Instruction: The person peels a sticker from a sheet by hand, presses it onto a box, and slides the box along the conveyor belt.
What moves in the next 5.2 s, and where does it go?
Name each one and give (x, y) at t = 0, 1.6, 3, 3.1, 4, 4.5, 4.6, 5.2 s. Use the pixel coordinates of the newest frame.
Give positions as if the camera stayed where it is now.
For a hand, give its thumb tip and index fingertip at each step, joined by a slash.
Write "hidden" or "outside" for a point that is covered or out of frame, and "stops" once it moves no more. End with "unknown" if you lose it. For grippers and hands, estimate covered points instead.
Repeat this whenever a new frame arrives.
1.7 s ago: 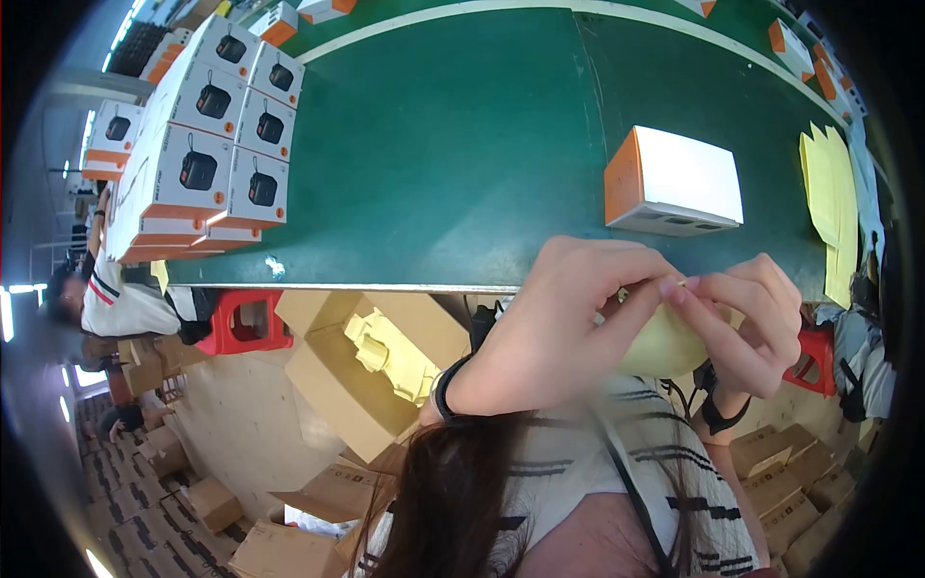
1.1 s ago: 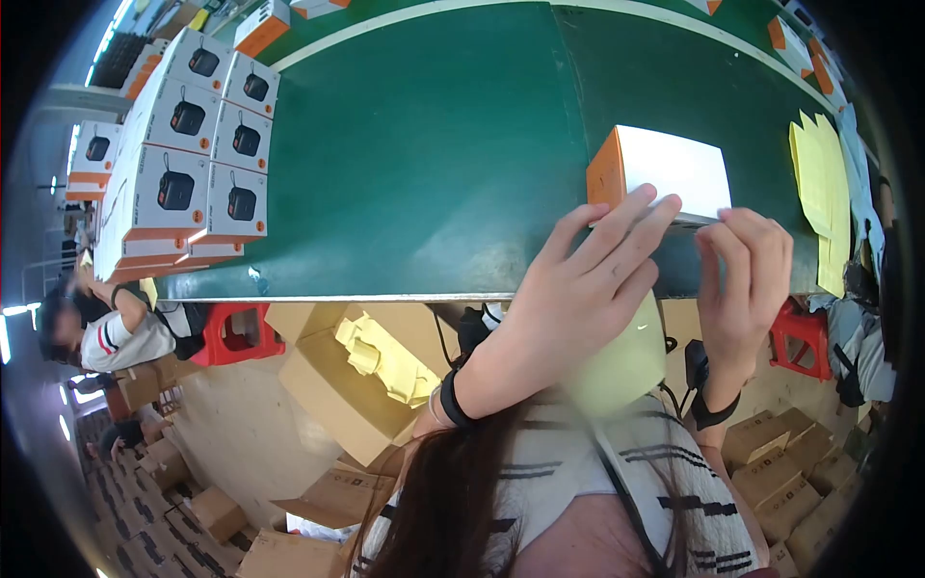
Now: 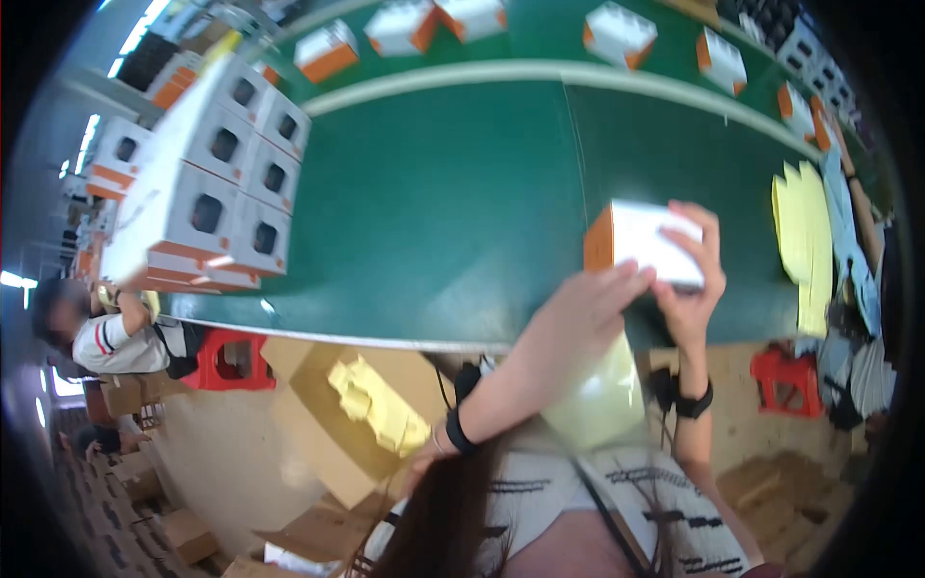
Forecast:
yellow sticker sheet: (601, 396) hidden (619, 315) (637, 305) (639, 246) (621, 223) (619, 221) (610, 220)

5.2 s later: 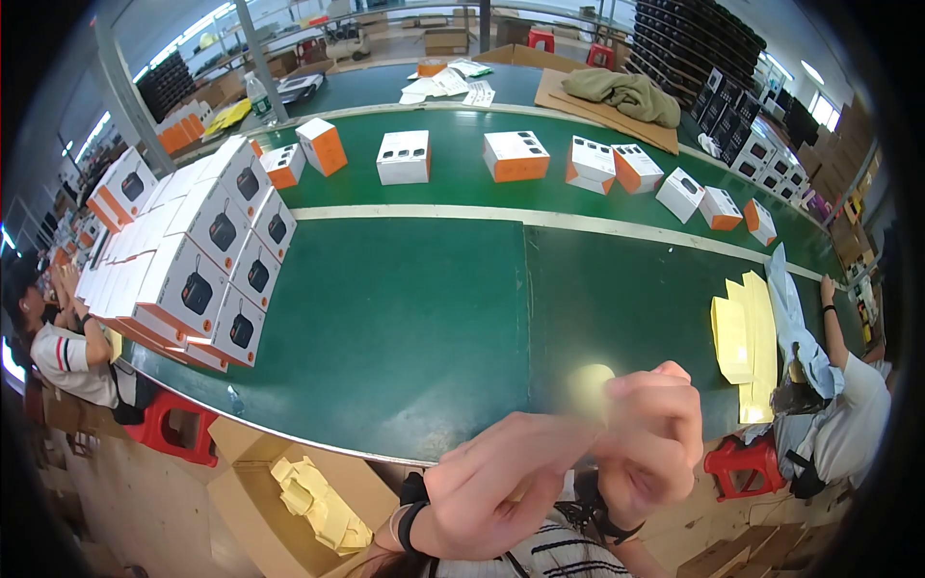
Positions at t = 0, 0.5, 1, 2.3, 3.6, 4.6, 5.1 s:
yellow sticker sheet: (590, 399) (587, 386) (495, 392) (506, 470) (477, 447) (402, 422) (461, 390)
white and orange speaker box: (322, 147) (322, 147) (322, 147) (322, 147) (322, 147) (457, 135) (458, 264)
left hand: (538, 441)/(570, 429) (534, 424)/(553, 411) (477, 376)/(484, 365) (520, 394)/(523, 389) (490, 380)/(501, 367) (385, 359)/(392, 342) (457, 331)/(456, 276)
right hand: (578, 441)/(588, 439) (566, 427)/(582, 422) (653, 393)/(669, 370) (604, 342)/(567, 331) (489, 398)/(514, 365) (468, 138)/(475, 82) (516, 285)/(528, 193)

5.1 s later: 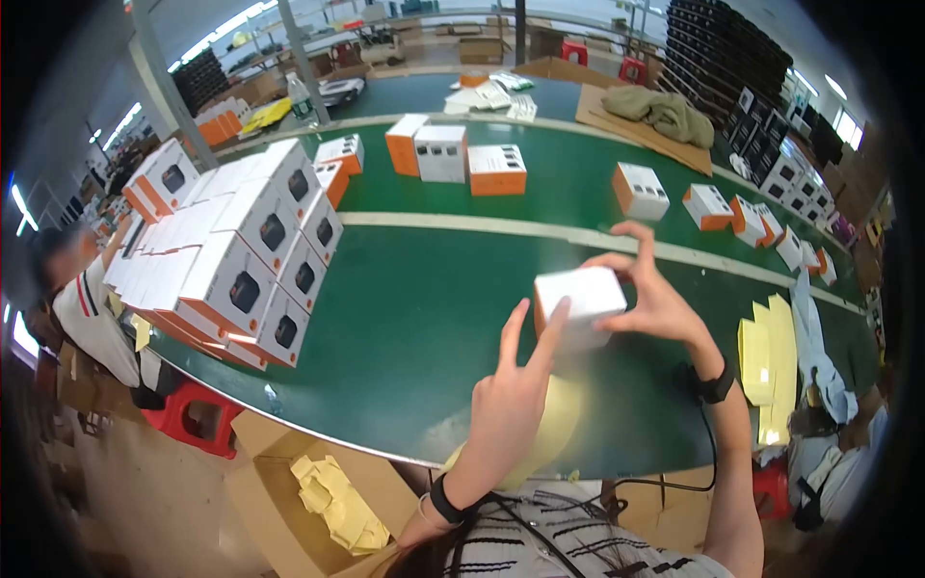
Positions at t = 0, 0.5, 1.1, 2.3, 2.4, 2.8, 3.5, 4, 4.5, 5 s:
yellow sticker sheet: (546, 426) (534, 421) (519, 416) (432, 411) (405, 412) (420, 407) (454, 390) (485, 408) (542, 418) (568, 434)
white and orange speaker box: (580, 306) (562, 332) (544, 325) (618, 212) (624, 197) (617, 187) stops
white and orange speaker box: (441, 153) (441, 153) (441, 153) (441, 153) (441, 153) (497, 152) (488, 278) stops
white and orange speaker box: (406, 144) (406, 144) (406, 144) (406, 144) (406, 144) (406, 144) (515, 153) (561, 279) (572, 333) (572, 333)
left hand: (543, 365)/(549, 309) (533, 359)/(551, 322) (510, 362)/(546, 324) (411, 366)/(416, 340) (378, 371)/(385, 351) (393, 374)/(394, 363) (446, 361)/(447, 361) (467, 375)/(463, 357) (519, 408)/(528, 372) (553, 420)/(560, 400)
right hand: (598, 319)/(615, 225) (571, 347)/(595, 280) (560, 371)/(562, 346) (618, 185)/(609, 172) (592, 157)/(587, 140) (521, 166)/(524, 139) (511, 148)/(512, 136) (583, 279)/(563, 209) (569, 412)/(607, 350) (577, 418)/(593, 402)

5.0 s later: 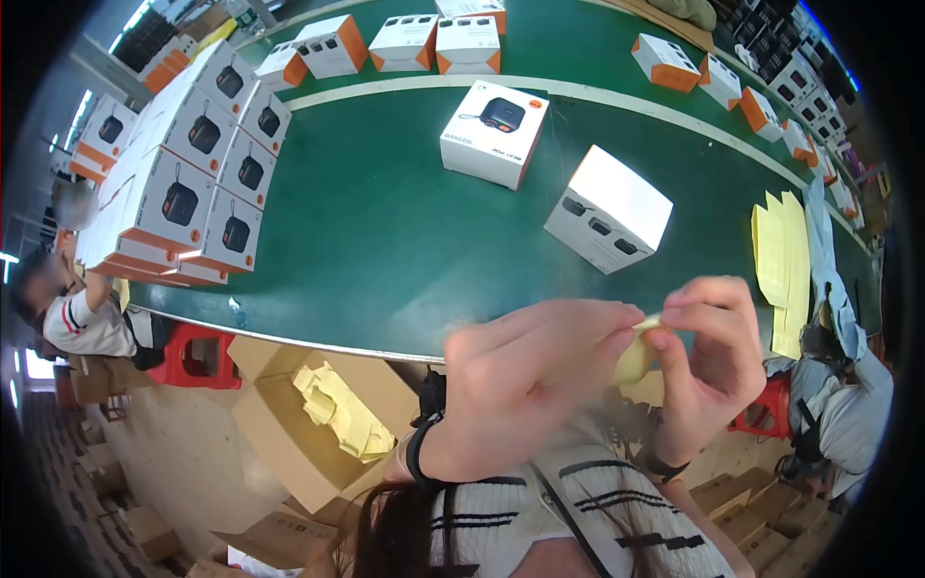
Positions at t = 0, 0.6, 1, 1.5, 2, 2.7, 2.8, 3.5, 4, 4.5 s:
yellow sticker sheet: (630, 358) (660, 352) (664, 345) (658, 354) (594, 398) (588, 387) (586, 374) (601, 351) (584, 329) (587, 295)
left hand: (610, 337)/(623, 307) (611, 371)/(639, 337) (611, 375)/(636, 337) (608, 381)/(635, 344) (601, 367)/(622, 334) (598, 333)/(618, 312) (603, 329)/(614, 307) (604, 315)/(612, 257) (592, 284)/(596, 211) (576, 255)/(586, 161)
right hand: (637, 331)/(664, 310) (636, 358)/(657, 352) (635, 348)/(653, 360) (621, 363)/(639, 377) (617, 351)/(627, 364) (616, 350)/(630, 341) (612, 343)/(628, 327) (620, 348)/(627, 319) (608, 321)/(617, 288) (623, 302)/(626, 270)

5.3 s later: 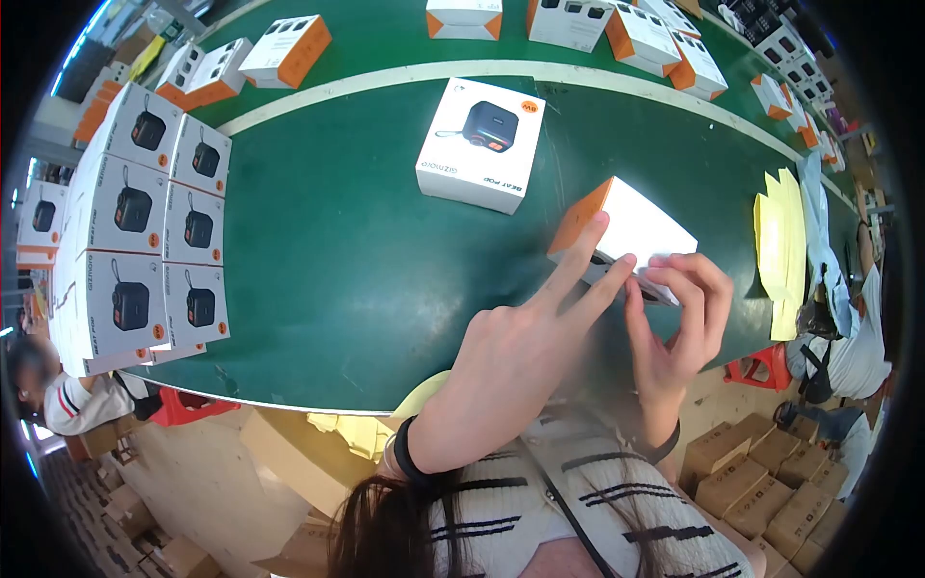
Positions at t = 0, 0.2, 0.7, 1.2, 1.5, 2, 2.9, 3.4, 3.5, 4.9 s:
yellow sticker sheet: (423, 397) (421, 398) (507, 376) (490, 345) (482, 372) (548, 393) (614, 430) (626, 388) (623, 383) (646, 379)
white and orange speaker box: (624, 238) (632, 233) (711, 102) (786, 67) (786, 67) hidden hidden hidden hidden hidden
white and orange speaker box: (569, 20) (569, 20) (569, 20) (569, 20) (642, 42) (642, 225) (646, 214) stops
left hand: (549, 336)/(620, 264) (552, 341)/(617, 255) (518, 336)/(532, 254) (487, 304)/(474, 271) (485, 323)/(464, 308) (554, 376)/(546, 339) (590, 391)/(599, 354) (576, 382)/(597, 338) (585, 385)/(613, 348) (640, 386)/(669, 294)
right hand: (628, 288)/(652, 269) (622, 275)/(654, 225) (746, 87)/(722, 80) (656, 13)/outside (648, 59)/(640, 3) (653, 348)/(686, 242) (643, 397)/(687, 369) (693, 382)/(742, 337) (671, 381)/(717, 340) (668, 380)/(695, 362)

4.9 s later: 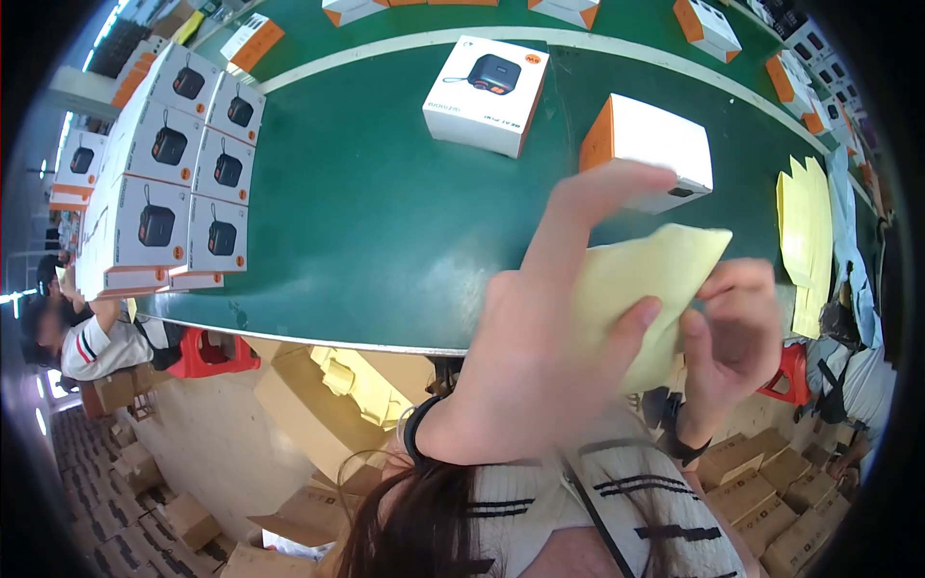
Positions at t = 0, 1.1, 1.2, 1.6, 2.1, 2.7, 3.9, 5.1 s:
yellow sticker sheet: (643, 303) (642, 339) (641, 338) (635, 294) (620, 283) (595, 315) (582, 316) (516, 185)
white and orange speaker box: (646, 149) (646, 149) (646, 149) (646, 149) (646, 149) (643, 140) (640, 132) outside
left hand: (635, 307)/(647, 174) (628, 336)/(643, 207) (627, 333)/(641, 204) (610, 281)/(600, 139) (612, 284)/(603, 144) (575, 248)/(626, 142) (573, 251)/(629, 155) (465, 131)/(434, 104)
right hand: (674, 323)/(702, 299) (654, 340)/(674, 318) (656, 336)/(674, 315) (664, 300)/(683, 280) (659, 311)/(658, 282) (681, 206)/(687, 190) (664, 178)/(662, 162) outside

